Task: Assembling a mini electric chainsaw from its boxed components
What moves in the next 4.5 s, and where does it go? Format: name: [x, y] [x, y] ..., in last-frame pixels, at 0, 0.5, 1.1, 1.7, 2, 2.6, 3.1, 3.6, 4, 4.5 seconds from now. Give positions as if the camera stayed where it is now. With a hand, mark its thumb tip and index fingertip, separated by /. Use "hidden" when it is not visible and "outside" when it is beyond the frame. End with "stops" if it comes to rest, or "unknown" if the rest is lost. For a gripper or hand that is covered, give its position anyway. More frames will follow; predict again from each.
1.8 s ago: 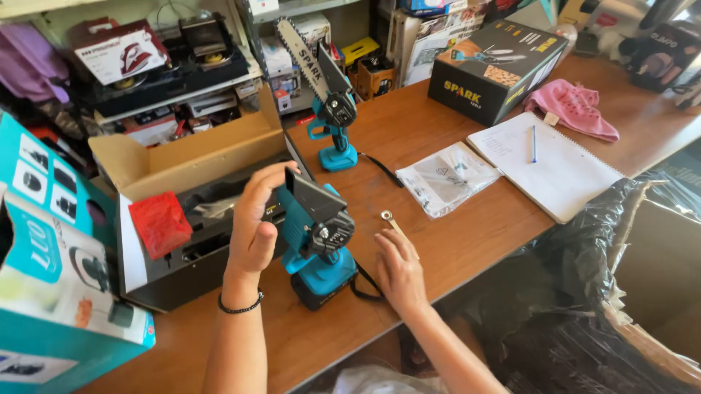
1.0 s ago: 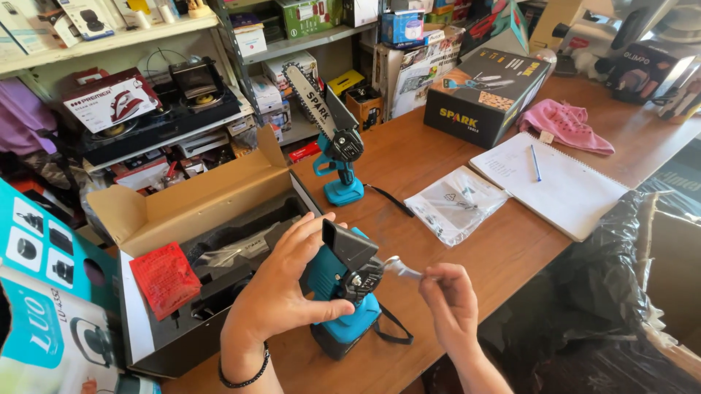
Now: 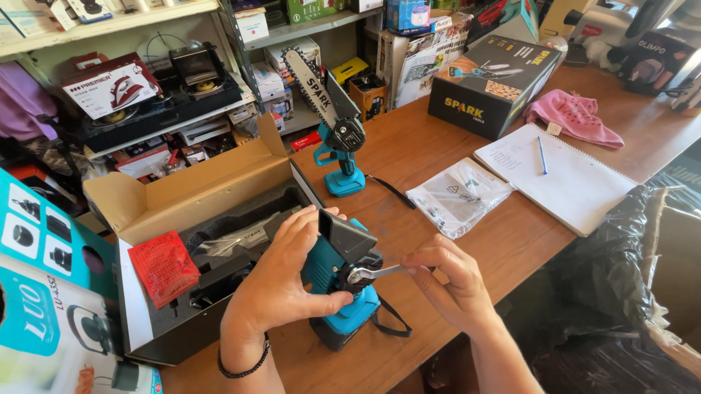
small silver wrench: [383, 271] [381, 270] [378, 262] [378, 268] [378, 269] [389, 260] [385, 259] [380, 253] [377, 243] [333, 310]
left hand: [349, 303]/[339, 221] [347, 302]/[340, 226] [349, 301]/[336, 234] [347, 302]/[341, 231] [347, 301]/[342, 229] [355, 302]/[347, 226] [355, 289]/[350, 232] [355, 286]/[338, 235] [354, 289]/[346, 226] [355, 306]/[346, 222]
right hand: [412, 265]/[405, 264] [408, 260]/[404, 261] [404, 245]/[396, 248] [405, 256]/[400, 257] [403, 262]/[398, 262] [408, 257]/[394, 254] [412, 247]/[405, 251] [408, 233]/[404, 237] [373, 256]/[379, 250] [316, 334]/[300, 328]

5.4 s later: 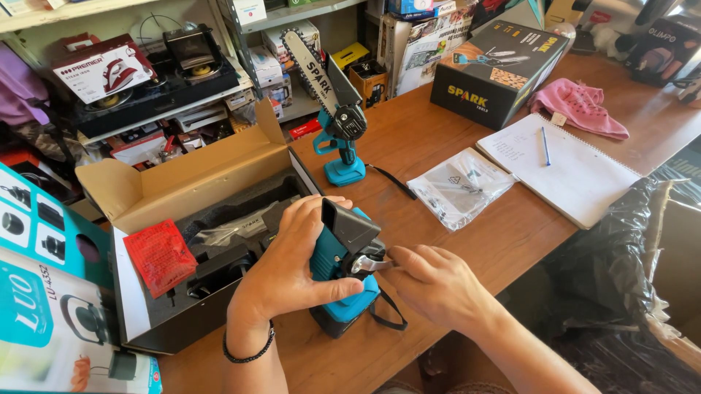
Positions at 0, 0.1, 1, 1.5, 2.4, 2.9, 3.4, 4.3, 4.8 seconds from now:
small silver wrench: [378, 265] [380, 264] [437, 227] [415, 239] stops
left hand: [362, 288]/[351, 213] [361, 285]/[351, 214] [364, 290]/[355, 212] [368, 291]/[355, 214] [365, 312]/[353, 204] stops
right hand: [399, 266]/[400, 277] [406, 271]/[390, 269] [452, 233]/[448, 226] [424, 247]/[417, 237] [365, 272]/[377, 259] [361, 266]/[374, 258] [368, 268]/[369, 264] [362, 268]/[376, 261] [360, 274]/[379, 262]

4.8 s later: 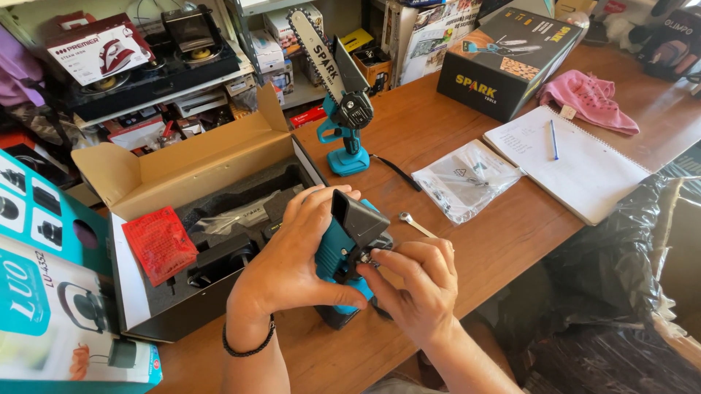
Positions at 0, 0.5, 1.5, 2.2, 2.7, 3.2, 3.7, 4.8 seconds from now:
right hand: [359, 267]/[379, 254] [367, 278]/[363, 258] [364, 259]/[371, 255] [360, 265]/[378, 257] [366, 265]/[378, 253] [366, 257]/[373, 255] [363, 267]/[381, 257] [362, 266]/[381, 257]

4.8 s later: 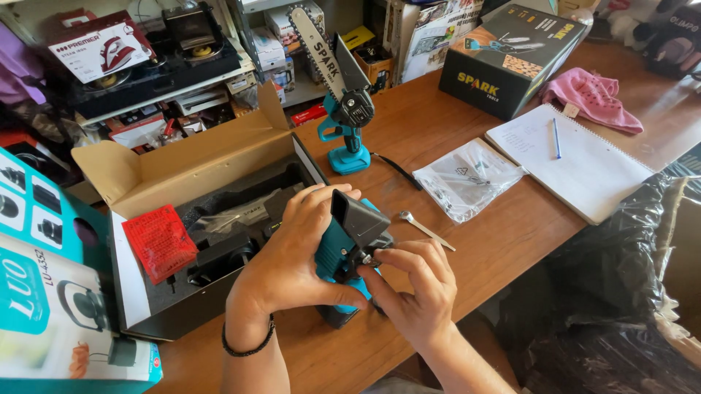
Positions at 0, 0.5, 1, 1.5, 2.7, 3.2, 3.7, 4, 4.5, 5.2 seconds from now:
teal mini chainsaw body without bar: [344, 254] [344, 254] [344, 254] [343, 255] [344, 255] [345, 258] [356, 258] [358, 257] [351, 255] [348, 256]
small silver nut: [367, 259] [366, 258] [368, 259] [365, 259] [374, 261] [416, 231] [409, 239] [405, 244] stops
left hand: [365, 309]/[358, 199] [367, 306]/[357, 197] [366, 308]/[357, 198] [367, 309]/[356, 199] [366, 307]/[358, 199] [365, 309]/[357, 199] [350, 271]/[361, 214] [334, 272]/[358, 200] [337, 262]/[359, 199] [342, 243]/[355, 200]
right hand: [363, 265]/[382, 257] [368, 263]/[369, 255] [361, 264]/[378, 258] [366, 268]/[370, 255] [374, 268]/[397, 266] [415, 237]/[431, 226] [403, 249]/[403, 245] [395, 253]/[408, 228] [328, 292]/[388, 229] [330, 289]/[388, 235]

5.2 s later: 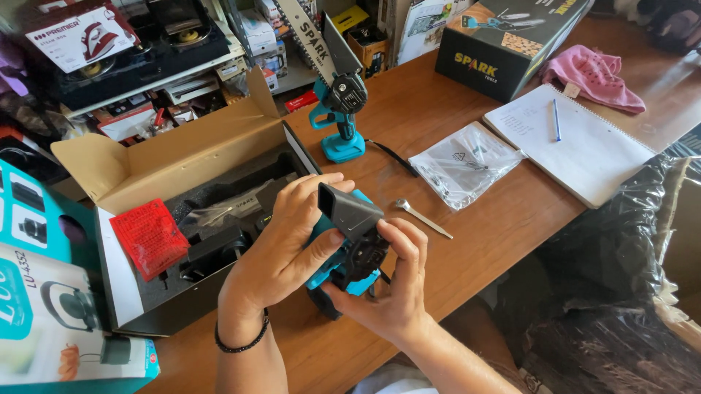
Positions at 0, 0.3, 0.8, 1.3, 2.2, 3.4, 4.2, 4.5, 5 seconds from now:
black chainsaw side cover: [366, 254] [363, 262] [422, 220] [416, 223] [427, 221] stops
left hand: [335, 237]/[348, 190] [335, 234]/[348, 189] [335, 233]/[351, 191] [334, 233]/[351, 195] [338, 259]/[342, 201] [338, 246]/[341, 229] [335, 244]/[338, 233] [339, 244]/[336, 235] [340, 253]/[337, 238]
right hand: [325, 283]/[384, 226] [323, 288]/[384, 239] [398, 231]/[437, 193] [399, 235]/[424, 200] [361, 282]/[361, 252] [353, 276]/[353, 250] [359, 280]/[364, 257] [359, 276]/[357, 254] [356, 278]/[358, 254]

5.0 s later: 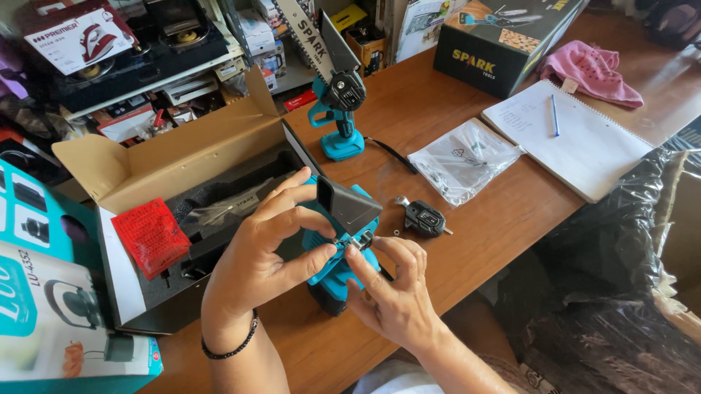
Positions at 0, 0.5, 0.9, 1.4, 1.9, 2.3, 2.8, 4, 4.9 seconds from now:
teal mini chainsaw body without bar: [340, 246] [339, 246] [339, 246] [342, 245] [343, 248] [342, 245] [349, 246] [387, 296] [391, 283]
left hand: [332, 250]/[328, 235] [332, 253]/[328, 233] [332, 253]/[328, 233] [331, 252]/[331, 228] [352, 256]/[340, 186] [357, 249]/[354, 196] [374, 249]/[348, 196] [359, 315]/[355, 318] [357, 393]/[319, 337]
right hand: [351, 276]/[351, 252] [361, 272]/[356, 254] [359, 269]/[355, 247] [394, 258]/[413, 218] [350, 316]/[377, 240] [345, 324]/[368, 241] [341, 334]/[372, 244] [472, 319]/[463, 276] [473, 297]/[472, 256]

